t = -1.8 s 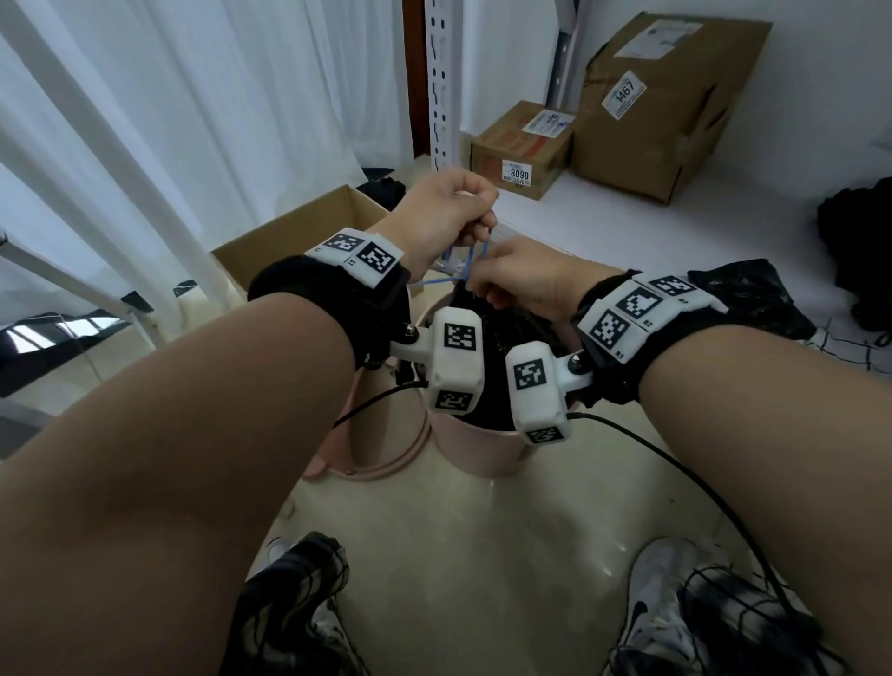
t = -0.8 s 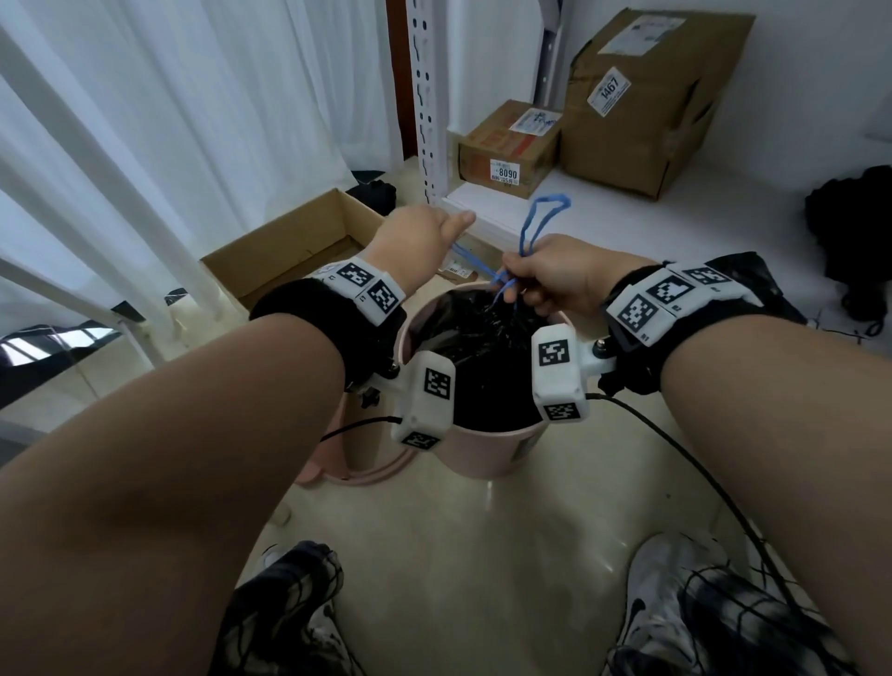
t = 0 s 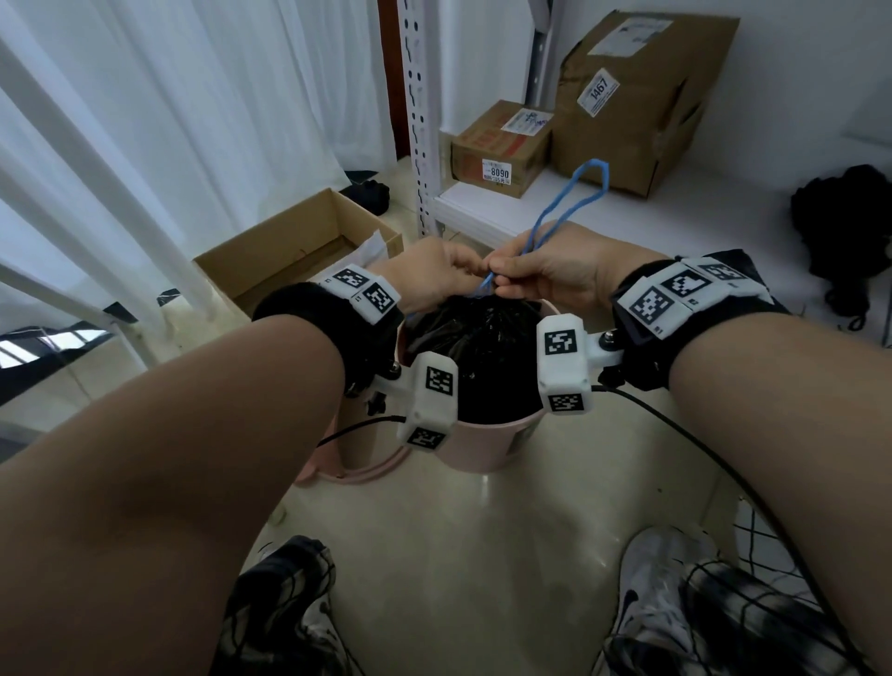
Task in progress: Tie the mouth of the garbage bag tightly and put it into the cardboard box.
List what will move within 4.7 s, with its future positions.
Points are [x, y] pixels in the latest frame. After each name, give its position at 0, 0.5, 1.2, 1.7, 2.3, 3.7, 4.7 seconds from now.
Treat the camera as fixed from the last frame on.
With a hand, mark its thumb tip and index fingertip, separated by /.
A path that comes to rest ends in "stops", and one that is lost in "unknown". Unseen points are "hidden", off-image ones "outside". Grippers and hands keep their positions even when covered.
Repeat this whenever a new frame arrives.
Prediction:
full black garbage bag with blue drawstring: [488, 355] [486, 339] [484, 334] [492, 330] [475, 338] [473, 348] [475, 353]
left hand: [487, 284]/[487, 284] [484, 265]/[488, 263] [479, 212]/[476, 219] [420, 199]/[434, 228] [467, 357]/[459, 310] [429, 223]/[428, 257] [491, 273]/[480, 279]
right hand: [491, 269]/[488, 268] [493, 251]/[495, 252] [483, 246]/[481, 240] [532, 264]/[526, 262] [470, 384]/[462, 330] [500, 217]/[501, 260] [475, 244]/[497, 287]

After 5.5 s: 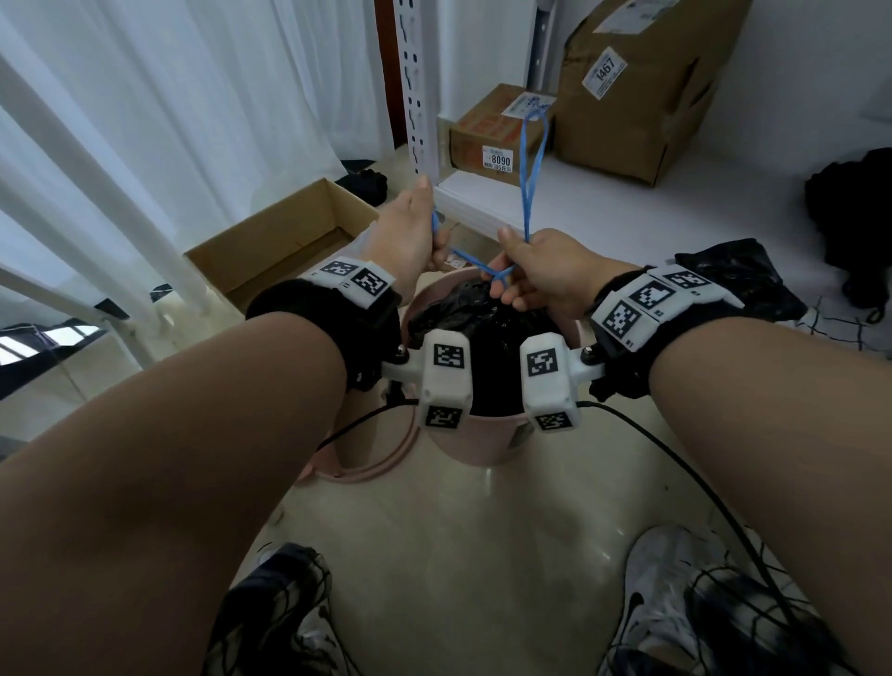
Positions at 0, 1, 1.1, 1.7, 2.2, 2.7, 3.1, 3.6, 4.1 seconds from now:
left hand: [429, 175]/[438, 215] [493, 281]/[491, 287] [496, 262]/[491, 275] [491, 261]/[480, 280] [467, 253]/[466, 275] [488, 281]/[481, 278] [486, 259]/[486, 271] [485, 264]/[480, 276] [487, 269]/[467, 292]
right hand: [498, 228]/[486, 272] [497, 275]/[497, 268] [503, 270]/[498, 266] [498, 271]/[505, 276] [514, 248]/[529, 263] [516, 248]/[504, 254] [521, 242]/[506, 253] [521, 240]/[505, 252] [522, 269]/[516, 290]

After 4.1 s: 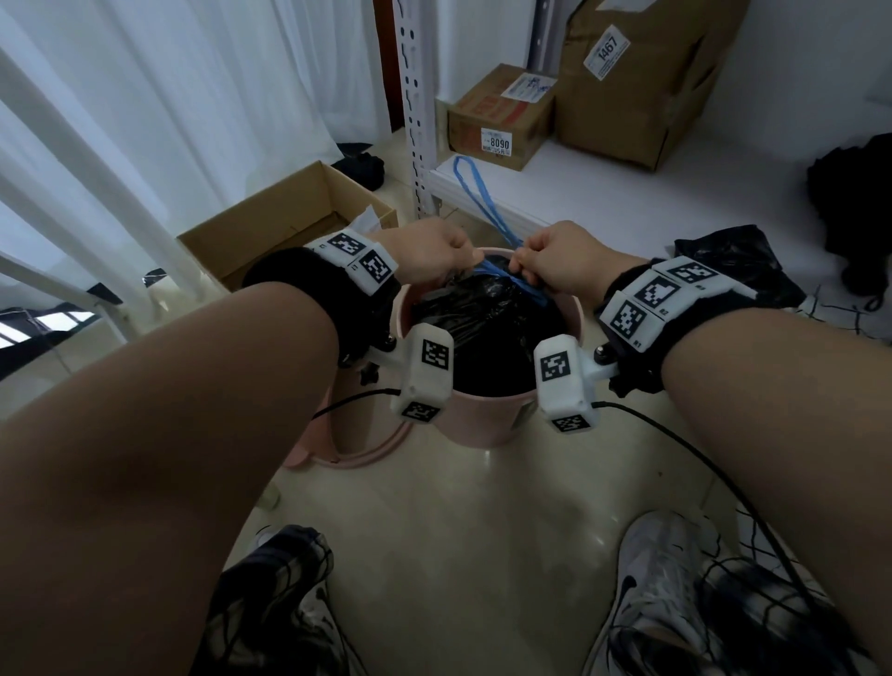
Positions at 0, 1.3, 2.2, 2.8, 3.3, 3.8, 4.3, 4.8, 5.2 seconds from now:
full black garbage bag with blue drawstring: [488, 332] [488, 329] [491, 322] [490, 319] [488, 323] [495, 316] [477, 302] [474, 283] [488, 283]
pink plastic trash can: [485, 414] [485, 414] [485, 414] [485, 414] [485, 414] [485, 414] [493, 384] [483, 374] [494, 386]
left hand: [484, 253]/[464, 276] [494, 268]/[502, 265] [496, 247]/[490, 250] [484, 242]/[481, 261] [512, 255]/[487, 208] [478, 354]/[477, 298] [444, 270]/[453, 258] [434, 235]/[447, 225] [453, 232]/[459, 220]
right hand: [520, 253]/[513, 274] [497, 263]/[495, 258] [497, 242]/[508, 237] [533, 254]/[539, 265] [542, 258]/[547, 280] [552, 355]/[559, 294] [560, 339]/[559, 284] [554, 329]/[548, 279] [556, 336]/[548, 305]

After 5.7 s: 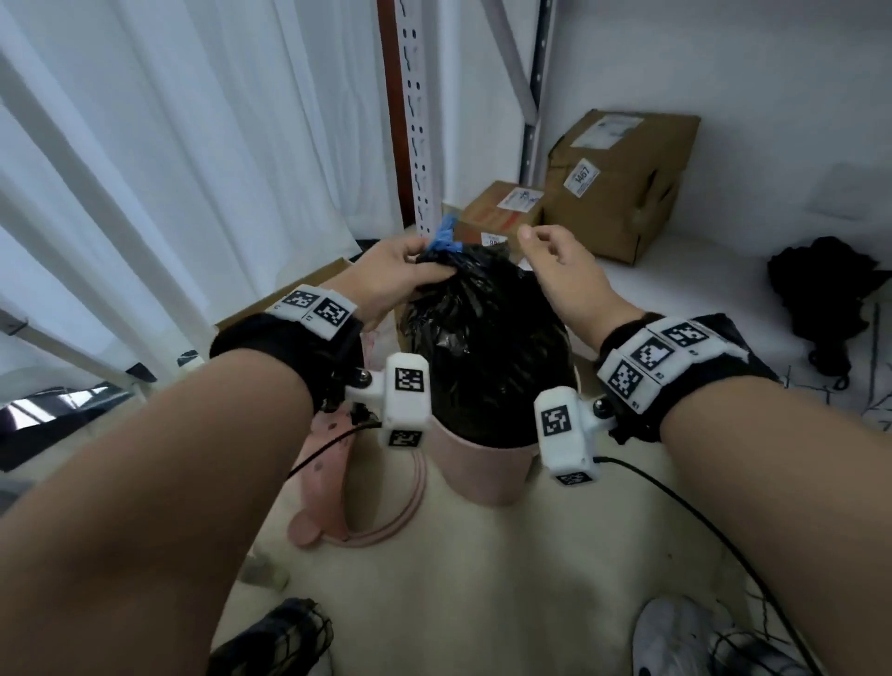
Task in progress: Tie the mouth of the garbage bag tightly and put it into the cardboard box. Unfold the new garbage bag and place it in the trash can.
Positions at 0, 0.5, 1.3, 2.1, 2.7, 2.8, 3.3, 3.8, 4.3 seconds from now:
full black garbage bag with blue drawstring: [484, 342] [349, 232] [318, 283] [328, 317] [293, 318] stops
empty black garbage bag: [728, 332] [728, 332] [728, 332] [728, 332] [728, 332] [728, 332] [728, 332] [629, 322] [437, 354]
left hand: [453, 275]/[464, 259] [238, 109]/[241, 105] [260, 248]/[255, 243] [290, 277]/[278, 295] [456, 306]/[458, 319] [493, 320]/[493, 327] [611, 340]/[607, 338] [557, 343]/[553, 315] [446, 297]/[447, 268]
right hand: [520, 228]/[520, 237] [343, 207]/[370, 123] [380, 298]/[374, 265] [364, 318]/[354, 284] [527, 367]/[520, 331] [563, 378]/[557, 354] [662, 401]/[658, 381] [645, 357]/[649, 355] [450, 256]/[459, 272]

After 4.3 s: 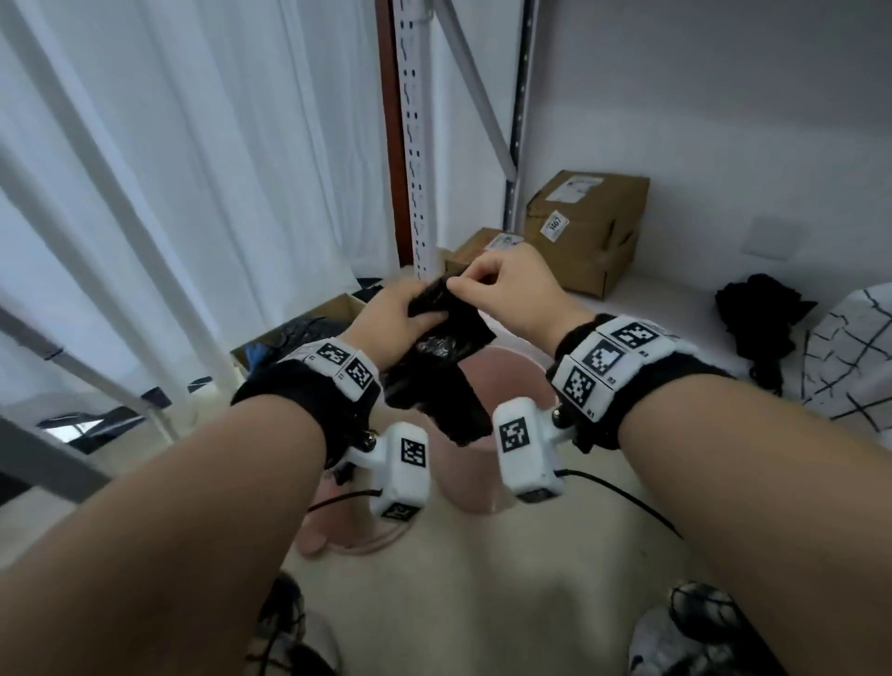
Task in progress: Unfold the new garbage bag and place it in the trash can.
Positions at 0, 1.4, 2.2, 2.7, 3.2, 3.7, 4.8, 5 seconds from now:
empty black garbage bag: [443, 355] [447, 331] [448, 309] [443, 281] [470, 311] [467, 328] [448, 308] [457, 330]
left hand: [449, 316]/[448, 295] [457, 282]/[446, 268] [391, 253]/[389, 259] [382, 239]/[387, 230] [422, 276]/[427, 275] [409, 286]/[401, 296] [408, 255]/[392, 268] [429, 289]/[426, 295]
right hand: [452, 283]/[459, 295] [468, 256]/[463, 255] [520, 288]/[524, 266] [487, 259]/[526, 242] [526, 259]/[521, 253] [533, 272]/[535, 276] [542, 279]/[593, 261] [486, 329]/[528, 270]

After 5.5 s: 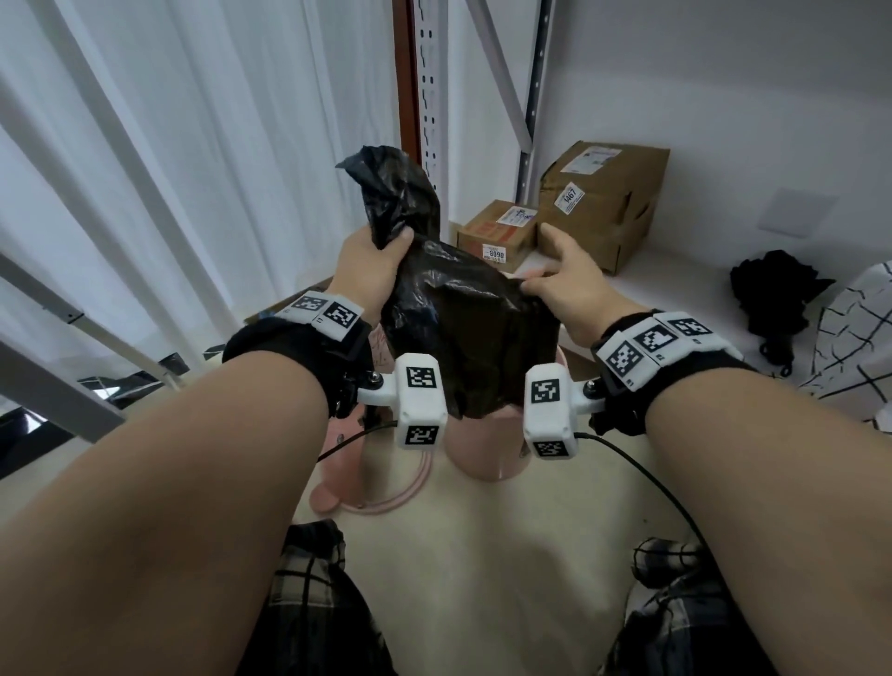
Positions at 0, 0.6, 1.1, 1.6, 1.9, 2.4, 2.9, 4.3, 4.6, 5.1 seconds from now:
empty black garbage bag: [460, 307] [484, 342] [467, 342] [470, 318] [466, 334] [464, 344] [474, 352] [462, 332] [470, 316] [487, 353]
left hand: [410, 229]/[411, 228] [466, 297]/[468, 294] [458, 305]/[472, 297] [360, 274]/[368, 271] [474, 248]/[455, 214] [371, 237]/[373, 235] [450, 191]/[469, 232] [341, 301]/[347, 299] [339, 273]/[343, 305] [315, 298]/[296, 280]
right hand: [519, 284]/[545, 230] [456, 274]/[476, 236] [468, 260]/[475, 229] [563, 200]/[562, 209] [479, 223]/[475, 224] [557, 290]/[548, 292] [437, 237]/[450, 220] [575, 267]/[599, 248] [614, 263]/[615, 275] [608, 239]/[622, 239]

